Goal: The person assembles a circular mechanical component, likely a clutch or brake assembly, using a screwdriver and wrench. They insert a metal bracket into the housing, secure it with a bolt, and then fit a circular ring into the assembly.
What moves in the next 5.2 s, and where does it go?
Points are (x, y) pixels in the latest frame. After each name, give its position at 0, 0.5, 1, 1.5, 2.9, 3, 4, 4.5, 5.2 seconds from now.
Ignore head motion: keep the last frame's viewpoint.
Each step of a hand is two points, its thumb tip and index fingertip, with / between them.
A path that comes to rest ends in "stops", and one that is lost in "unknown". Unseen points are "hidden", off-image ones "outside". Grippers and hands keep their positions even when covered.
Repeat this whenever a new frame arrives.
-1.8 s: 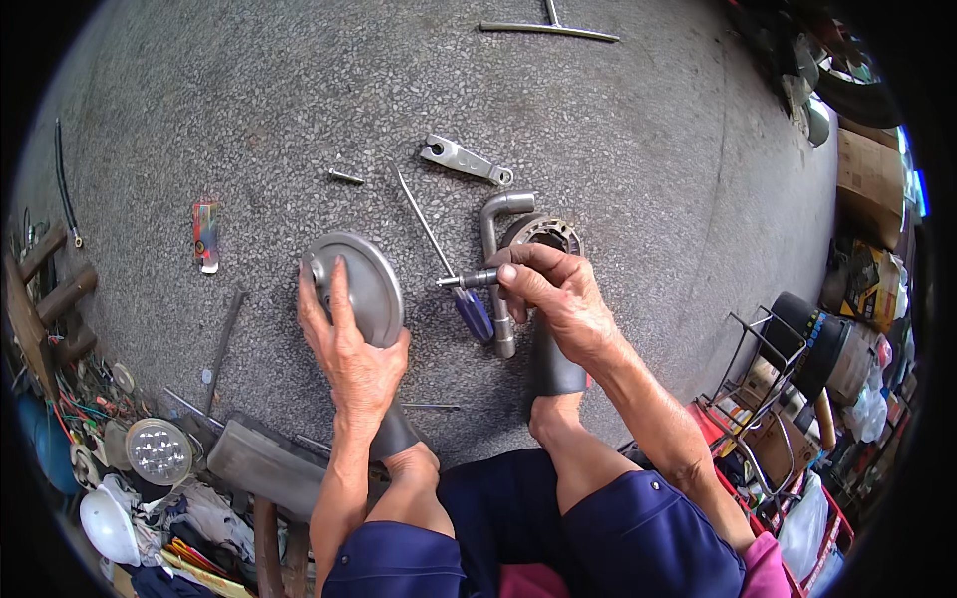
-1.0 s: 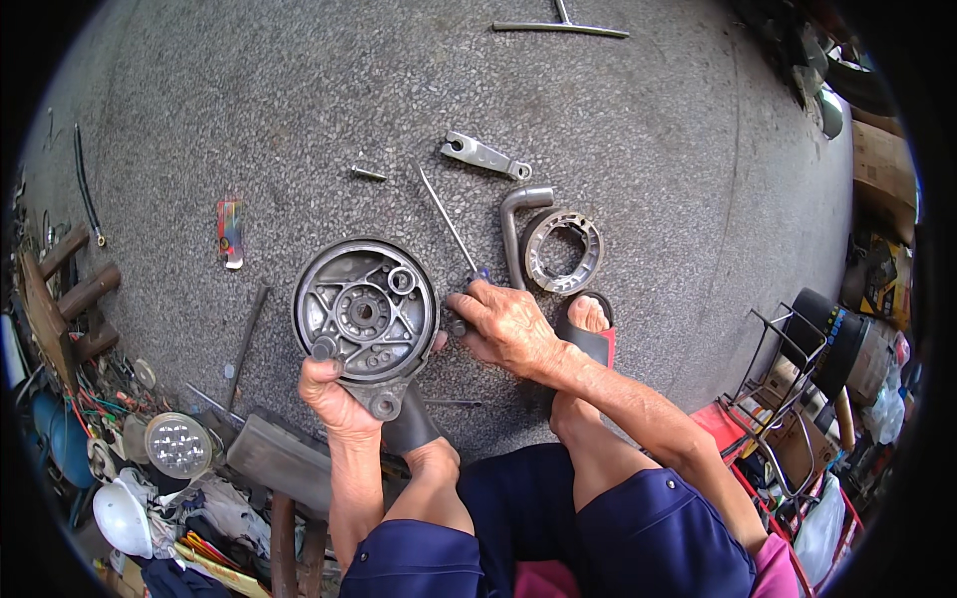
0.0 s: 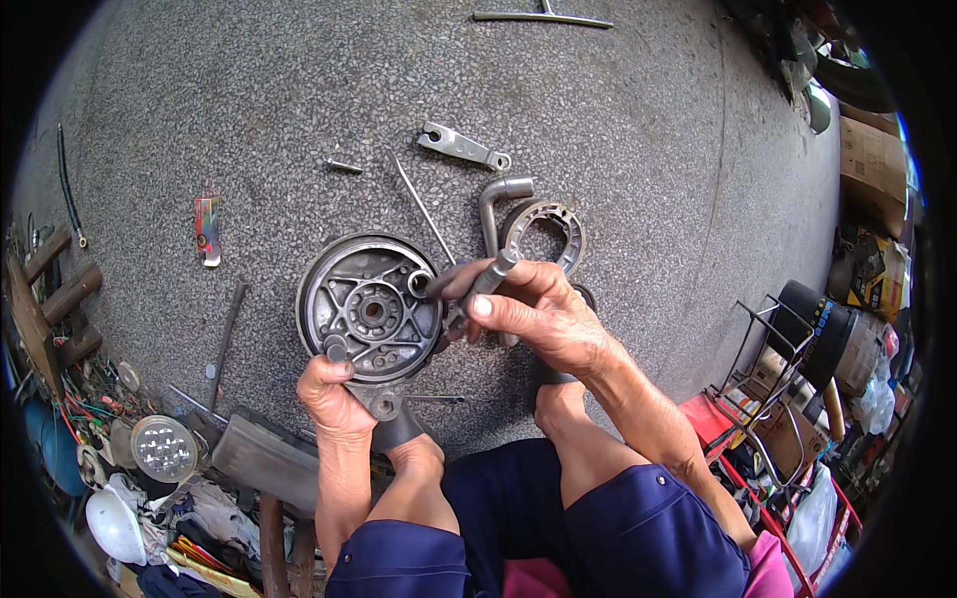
round silver brake backing plate: (371, 311) (389, 317) (381, 318) (382, 318) (385, 323) (385, 324) (394, 325) (394, 324) (382, 326)
short steel brake cam shaft: (486, 284) (471, 289) (475, 295) (484, 280) (484, 336) (482, 327) (473, 311) (468, 300) (463, 306)
left hand: (337, 365)/(368, 292) (352, 368)/(389, 291) (359, 386)/(379, 309) (355, 385)/(383, 307) (378, 387)/(385, 309) (382, 389)/(387, 310) (387, 394)/(395, 321) (405, 402)/(389, 325) (401, 403)/(382, 332)
right hand: (465, 304)/(440, 287) (449, 312)/(454, 272) (455, 313)/(463, 278) (469, 292)/(469, 268) (468, 315)/(467, 345) (462, 330)/(483, 344) (471, 334)/(478, 301) (473, 316)/(488, 296) (470, 337)/(471, 294)

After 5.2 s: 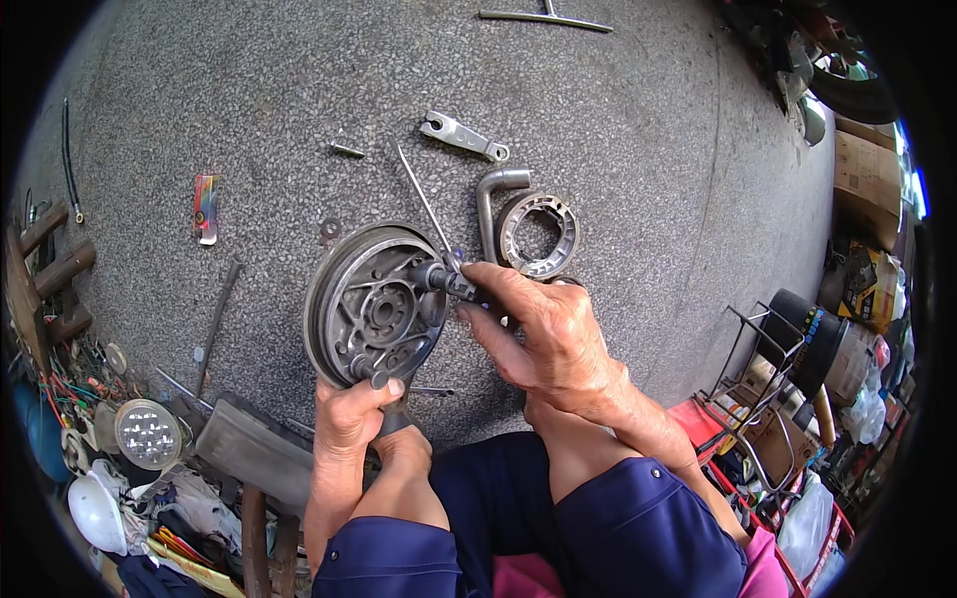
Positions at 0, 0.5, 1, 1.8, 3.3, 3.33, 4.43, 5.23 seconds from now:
round silver brake backing plate: (377, 306) (389, 310) (343, 296) (391, 300) (400, 325) (391, 320) (402, 316) (404, 314)
short steel brake cam shaft: (459, 286) (456, 285) (395, 267) (377, 278) (353, 319) (343, 312) (386, 316) (383, 313)
left hand: (392, 386)/(376, 313) (399, 388)/(384, 317) (363, 364)/(350, 309) (410, 351)/(412, 302) (397, 365)/(368, 349) (388, 354)/(352, 338) (409, 351)/(386, 335) (408, 358)/(400, 312)
right hand: (465, 318)/(468, 273) (457, 304)/(472, 289) (445, 298)/(463, 259) (414, 273)/(404, 255) (430, 304)/(416, 261) (432, 293)/(422, 262) (431, 354)/(442, 335) (434, 356)/(453, 337)

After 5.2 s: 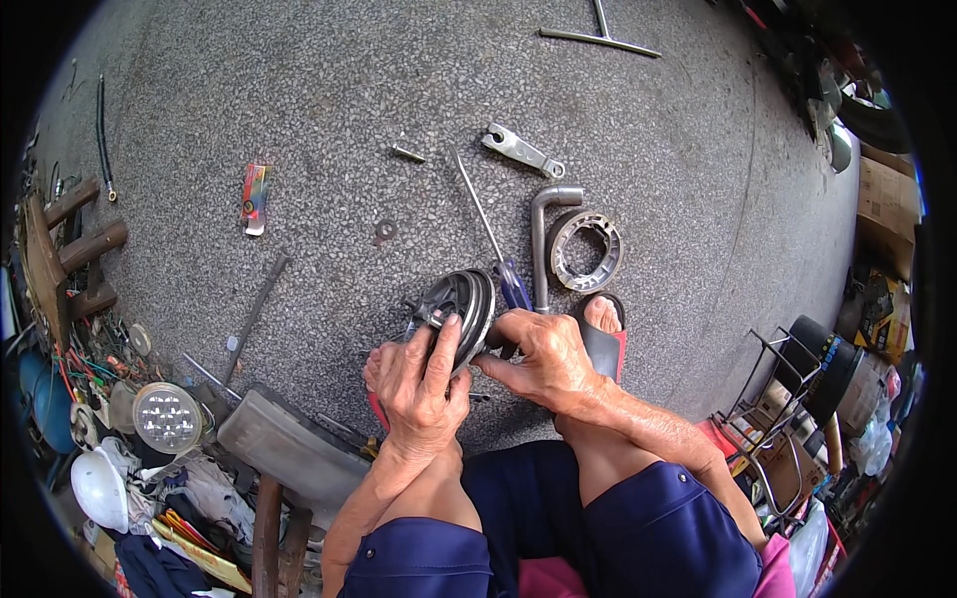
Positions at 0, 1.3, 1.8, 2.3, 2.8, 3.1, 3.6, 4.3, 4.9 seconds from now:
round silver brake backing plate: (455, 320) (445, 321) (448, 297) (362, 295) (332, 307) (389, 305) (448, 313) stops
short steel brake cam shaft: (434, 317) (412, 310) (434, 303) (316, 288) (285, 309) (347, 297) (428, 292) stops
small dark washer: (386, 230) (386, 230) (386, 230) (386, 230) (380, 224) (394, 246) (425, 290) stops
left hand: (453, 362)/(454, 318) (450, 356)/(398, 324) (432, 320)/(399, 279) (322, 304)/(322, 281) (292, 324)/(297, 304) (353, 313)/(349, 288) (430, 308)/(418, 280) (429, 308)/(421, 278) (408, 309)/(417, 279)
right hand: (480, 361)/(500, 345) (472, 368)/(478, 348) (440, 328)/(464, 314) (488, 250)/(496, 243) (401, 251)/(371, 226) (451, 211)/(455, 201) (443, 291)/(414, 277) (445, 296)/(428, 281) (444, 296)/(428, 277)

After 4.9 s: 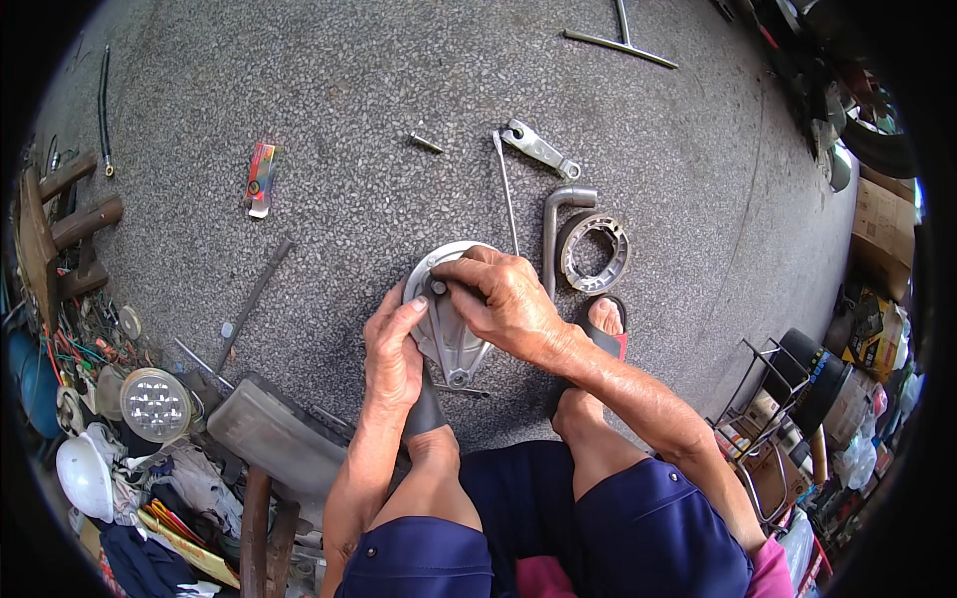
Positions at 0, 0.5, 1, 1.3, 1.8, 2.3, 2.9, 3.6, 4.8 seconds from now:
round silver brake backing plate: (456, 306) (455, 308) (455, 308) (457, 305) (440, 285) (425, 270) (426, 266) (438, 269) (433, 271)
short steel brake cam shaft: (438, 287) (437, 288) (432, 293) (436, 288) (400, 283) (379, 272) (382, 276) (401, 289) (390, 292)
small dark washer: (438, 286) (437, 287) (433, 292) (437, 288) (401, 281) (380, 273) hidden hidden hidden
silver brake lever arm: (540, 148) (540, 148) (540, 148) (540, 148) (540, 148) (537, 163) (401, 304) (424, 316) (399, 328)
left hand: (416, 302)/(425, 272) (424, 297)/(427, 272) (424, 301)/(426, 272) (426, 299)/(435, 268) (400, 296)/(403, 269) (374, 285)/(384, 270) (362, 288)/(384, 272) (388, 304)/(397, 278) (373, 301)/(386, 279)
right hand: (454, 290)/(439, 271) (455, 301)/(439, 276) (448, 306)/(439, 283) (451, 301)/(444, 281) (503, 210)/(503, 180) (532, 184)/(548, 168) (399, 328)/(428, 308) (417, 345)/(436, 313) (397, 315)/(399, 332)

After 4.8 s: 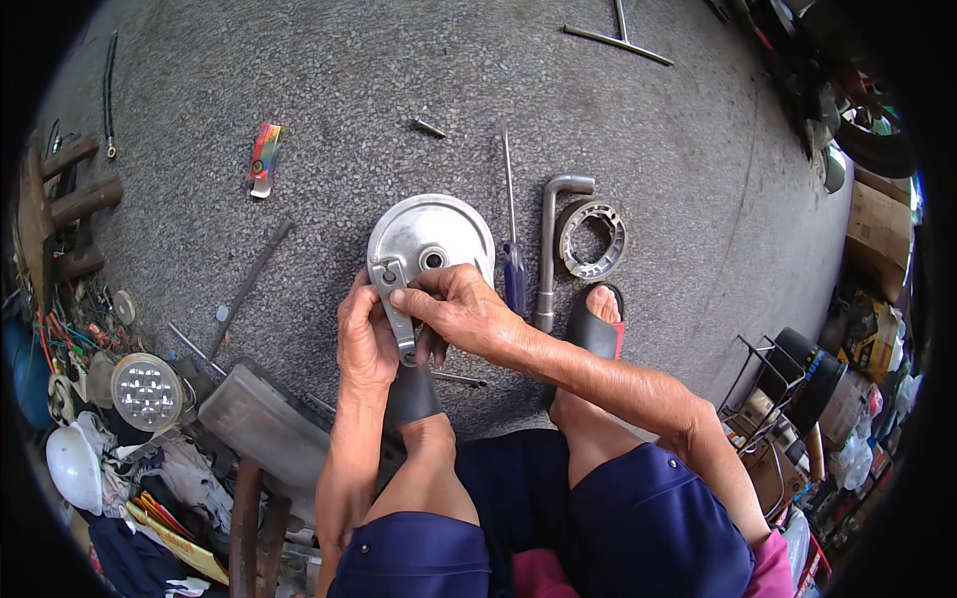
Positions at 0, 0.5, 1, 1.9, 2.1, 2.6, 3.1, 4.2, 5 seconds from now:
short steel brake cam shaft: (389, 275) (394, 287) (396, 296) (392, 294) (393, 294) (393, 296) (391, 295) (384, 253) (384, 249)
silver brake lever arm: (398, 306) (397, 315) (398, 329) (398, 326) (395, 327) (397, 326) (396, 322) (380, 277) (378, 267)
left hand: (371, 283)/(384, 262) (376, 287)/(391, 267) (390, 301)/(389, 271) (388, 315)/(383, 292) (386, 313)/(380, 289) (389, 314)/(384, 290) (386, 311)/(384, 290) (374, 263)/(375, 243) (375, 263)/(376, 248)
right hand: (396, 294)/(397, 313) (398, 303)/(401, 323) (397, 323)/(400, 334) (400, 321)/(405, 328) (407, 318)/(416, 324) (414, 311)/(411, 296) (410, 313)/(417, 304) (401, 253)/(399, 253) (506, 238)/(514, 242)

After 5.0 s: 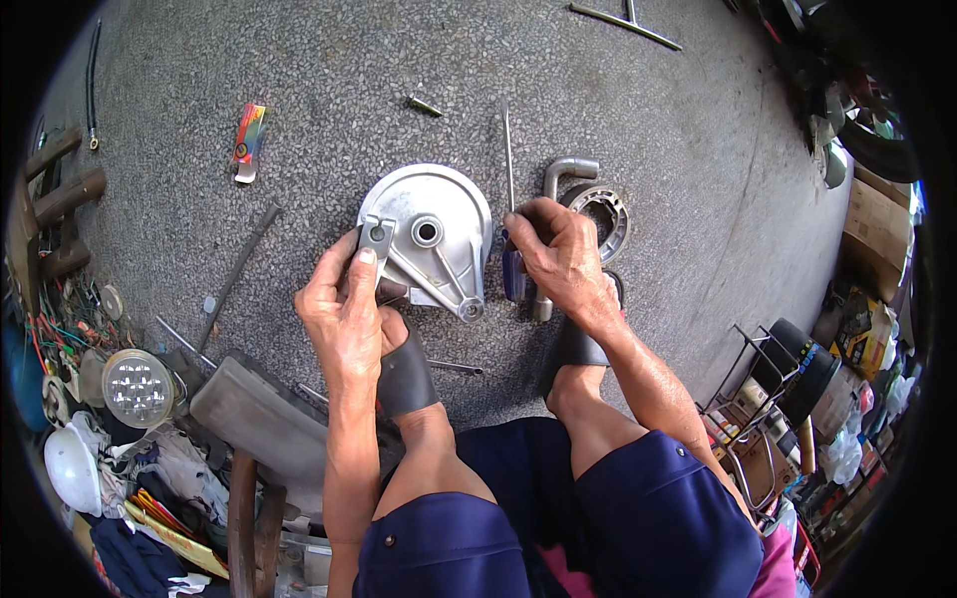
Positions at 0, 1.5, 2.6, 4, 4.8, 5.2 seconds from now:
round silver brake backing plate: (426, 235) (434, 234) (425, 231) (428, 246) (430, 249) (437, 257)
silver brake lever arm: (371, 254) (389, 241) (385, 253) (395, 267) (396, 273) (394, 289)
blue-handled screwdriver: (511, 211) (495, 124) (489, 248) (510, 214) (485, 220) (605, 161)
left hand: (367, 249)/(368, 232) (388, 242)/(385, 224) (385, 256)/(382, 260) (386, 271)/(386, 249) (390, 278)/(389, 252) (394, 297)/(385, 257)
right hand: (507, 221)/(514, 226) (390, 218)/(385, 145) (412, 278)/(402, 224) (431, 258)/(431, 205) (426, 268)/(432, 221) (584, 213)/(609, 203)

